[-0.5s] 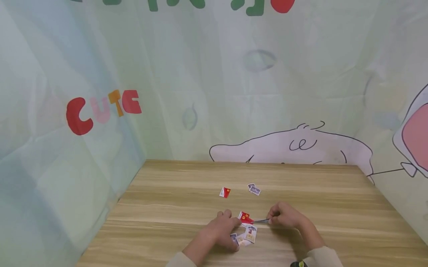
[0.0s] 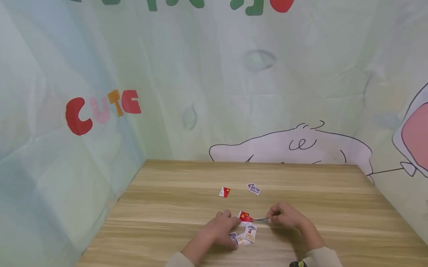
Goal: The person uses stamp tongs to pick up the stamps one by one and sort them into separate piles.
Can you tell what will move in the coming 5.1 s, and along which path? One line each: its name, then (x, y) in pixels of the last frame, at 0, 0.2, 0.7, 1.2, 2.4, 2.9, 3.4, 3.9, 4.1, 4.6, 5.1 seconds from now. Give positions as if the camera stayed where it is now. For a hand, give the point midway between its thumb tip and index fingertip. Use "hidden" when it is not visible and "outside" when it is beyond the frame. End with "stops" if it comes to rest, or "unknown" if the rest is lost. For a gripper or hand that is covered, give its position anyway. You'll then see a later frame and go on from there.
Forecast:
metal stamp tongs: (261, 220) (262, 218) (262, 214) (262, 211) (254, 203) (251, 201) (247, 200) (244, 199) (244, 198) (243, 196) (242, 195)
red and white stamp: (247, 218) (246, 218) (246, 215) (245, 211) (238, 201) (235, 199) (231, 199) (229, 198) (229, 196) (228, 193) (228, 198)
left hand: (231, 234) (230, 234) (229, 235) (230, 239) (231, 246) (234, 248) stops
right hand: (260, 219) (262, 217) (260, 214) (260, 212) (252, 204) (248, 202) (243, 200) (241, 200) (240, 199) stops

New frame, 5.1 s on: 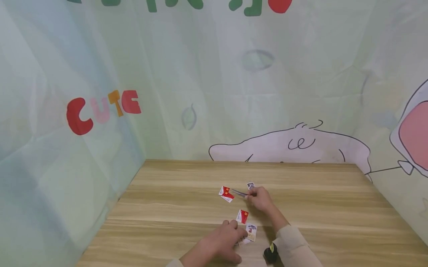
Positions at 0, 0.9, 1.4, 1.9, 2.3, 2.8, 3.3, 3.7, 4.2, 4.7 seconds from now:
metal stamp tongs: (241, 194) (246, 196) (251, 200) (255, 203) (258, 207) (263, 214) (264, 222) (267, 231) (267, 236) (264, 236)
right hand: (238, 195) (245, 199) (249, 203) (254, 207) (257, 211) (262, 218) (263, 226) (266, 233) (268, 237) (265, 237)

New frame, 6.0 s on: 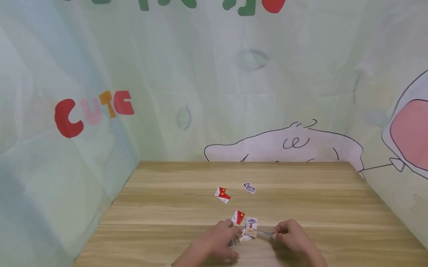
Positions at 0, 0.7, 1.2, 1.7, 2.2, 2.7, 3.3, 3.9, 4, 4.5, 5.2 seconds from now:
metal stamp tongs: (266, 234) (271, 231) (279, 224) (283, 216) (286, 209) (290, 203) stops
cream illustrated stamp: (251, 227) (257, 225) (267, 217) (271, 208) (274, 200) (278, 194) (279, 191) stops
left hand: (232, 242) (232, 241) (225, 238) (224, 232) stops
right hand: (264, 235) (270, 234) (278, 227) (283, 219) (285, 212) (288, 205) (287, 202) (287, 200) (287, 200) (287, 201) (286, 205)

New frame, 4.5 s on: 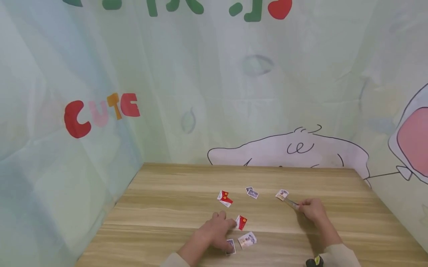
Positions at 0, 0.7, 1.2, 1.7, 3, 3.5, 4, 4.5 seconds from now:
metal stamp tongs: (294, 204) (292, 205) (282, 210) (272, 210) (258, 217) (255, 219) stops
right hand: (290, 206) (289, 210) (280, 214) (270, 214) (257, 219) (254, 221) stops

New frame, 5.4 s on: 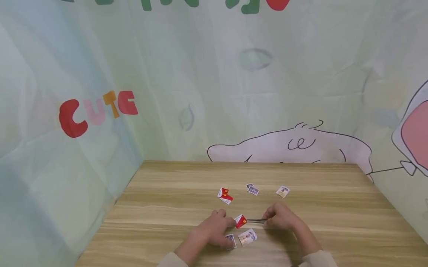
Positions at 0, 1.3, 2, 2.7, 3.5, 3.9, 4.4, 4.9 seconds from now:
metal stamp tongs: (256, 221) (256, 219) (257, 216) (255, 206) (247, 199) (243, 198) stops
red and white stamp: (240, 221) (240, 219) (240, 213) (240, 201) (232, 193) (228, 192) stops
left hand: (226, 234) (227, 234) (224, 235) (223, 237) (220, 240) (220, 244) (220, 247) (218, 250)
right hand: (256, 222) (254, 220) (255, 218) (253, 210) (244, 202) (240, 200) stops

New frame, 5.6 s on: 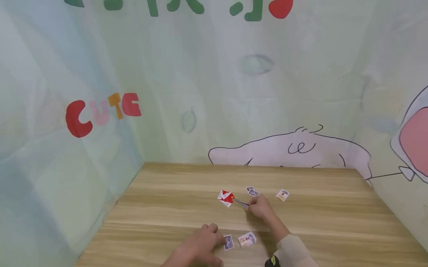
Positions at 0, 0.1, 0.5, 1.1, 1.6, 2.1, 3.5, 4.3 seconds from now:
metal stamp tongs: (242, 203) (242, 204) (244, 206) (246, 217) (246, 222) (246, 232) (243, 230) (243, 229)
right hand: (240, 207) (241, 208) (242, 211) (244, 220) (245, 226) (248, 234) (243, 232) (242, 230)

